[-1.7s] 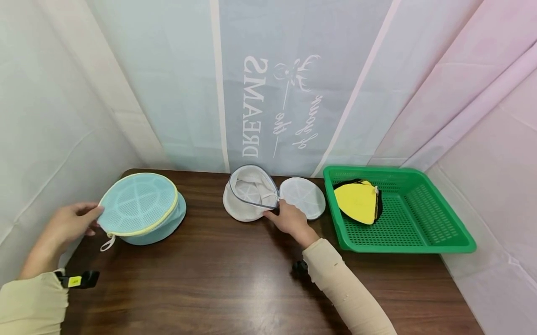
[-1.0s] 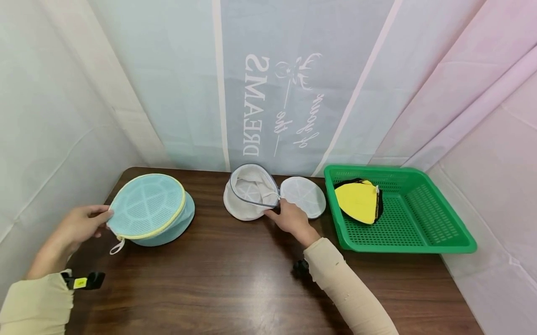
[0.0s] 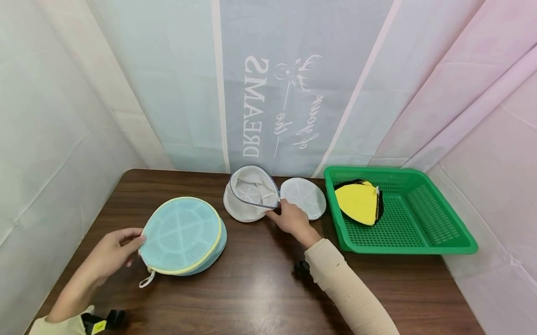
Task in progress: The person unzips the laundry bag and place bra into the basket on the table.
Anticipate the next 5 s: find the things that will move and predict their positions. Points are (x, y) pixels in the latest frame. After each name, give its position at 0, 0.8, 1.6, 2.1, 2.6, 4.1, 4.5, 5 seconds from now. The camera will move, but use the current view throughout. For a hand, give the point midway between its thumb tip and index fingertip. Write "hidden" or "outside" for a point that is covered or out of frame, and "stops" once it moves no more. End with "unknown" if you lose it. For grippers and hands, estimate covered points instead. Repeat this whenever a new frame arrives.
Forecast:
light blue mesh laundry bag with yellow zipper: (182, 236) (224, 255) (233, 255) (236, 251) (240, 251) stops
left hand: (147, 236) (191, 254) (200, 285) (213, 285) (225, 285) (234, 297) stops
right hand: (277, 212) (282, 214) (285, 225) (265, 261) (246, 310) (253, 305) stops

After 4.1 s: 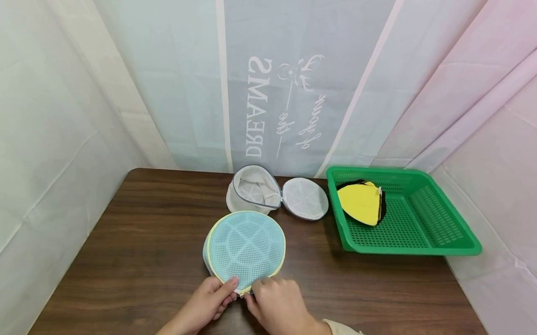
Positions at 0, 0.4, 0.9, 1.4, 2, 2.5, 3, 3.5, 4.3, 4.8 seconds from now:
right hand: (255, 303) (253, 304) (257, 303) (258, 307) (257, 307) (267, 302) (264, 303) (264, 300) (275, 298) (287, 291)

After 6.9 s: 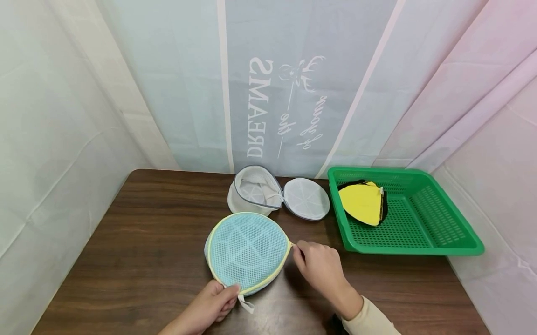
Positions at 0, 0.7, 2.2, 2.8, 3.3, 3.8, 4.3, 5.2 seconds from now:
left hand: (235, 302) (229, 292) (222, 274) (228, 277) (225, 272) (226, 275) (231, 280) (243, 293)
right hand: (305, 257) (307, 263) (300, 288) (296, 293) (291, 301) (285, 303) (279, 306) (268, 310)

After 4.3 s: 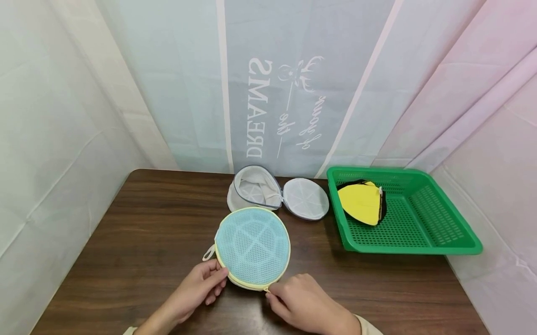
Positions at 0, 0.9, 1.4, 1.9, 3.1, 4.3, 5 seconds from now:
left hand: (230, 279) (242, 292) (250, 294) (251, 294) (249, 295) stops
right hand: (278, 304) (267, 309) (263, 307) (264, 306) (268, 303) (284, 296) (289, 293)

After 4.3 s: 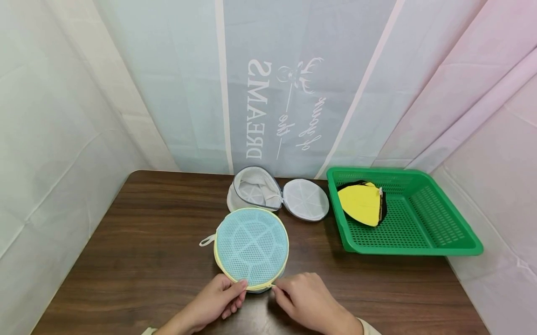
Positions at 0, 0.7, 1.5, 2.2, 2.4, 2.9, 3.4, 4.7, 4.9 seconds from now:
right hand: (284, 299) (289, 295) (297, 287) (303, 276) (304, 272) (306, 262) (307, 256) (311, 279) (310, 283)

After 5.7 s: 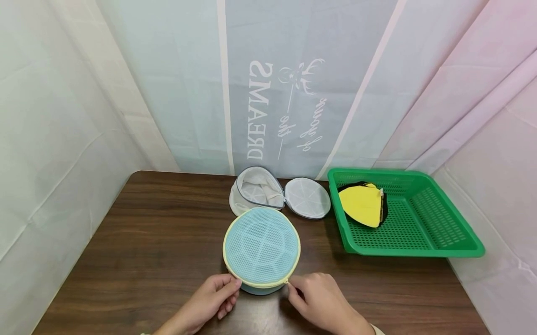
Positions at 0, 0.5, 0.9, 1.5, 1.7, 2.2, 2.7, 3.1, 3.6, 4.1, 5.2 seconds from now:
left hand: (241, 294) (250, 298) (254, 294) (257, 295) (256, 295) (255, 296) (254, 296) (254, 296) (253, 296) (252, 297) (249, 296)
right hand: (299, 296) (289, 302) (280, 306) (271, 310) (270, 310) (271, 308) (272, 305) (273, 305) (275, 305) (284, 303) (298, 295)

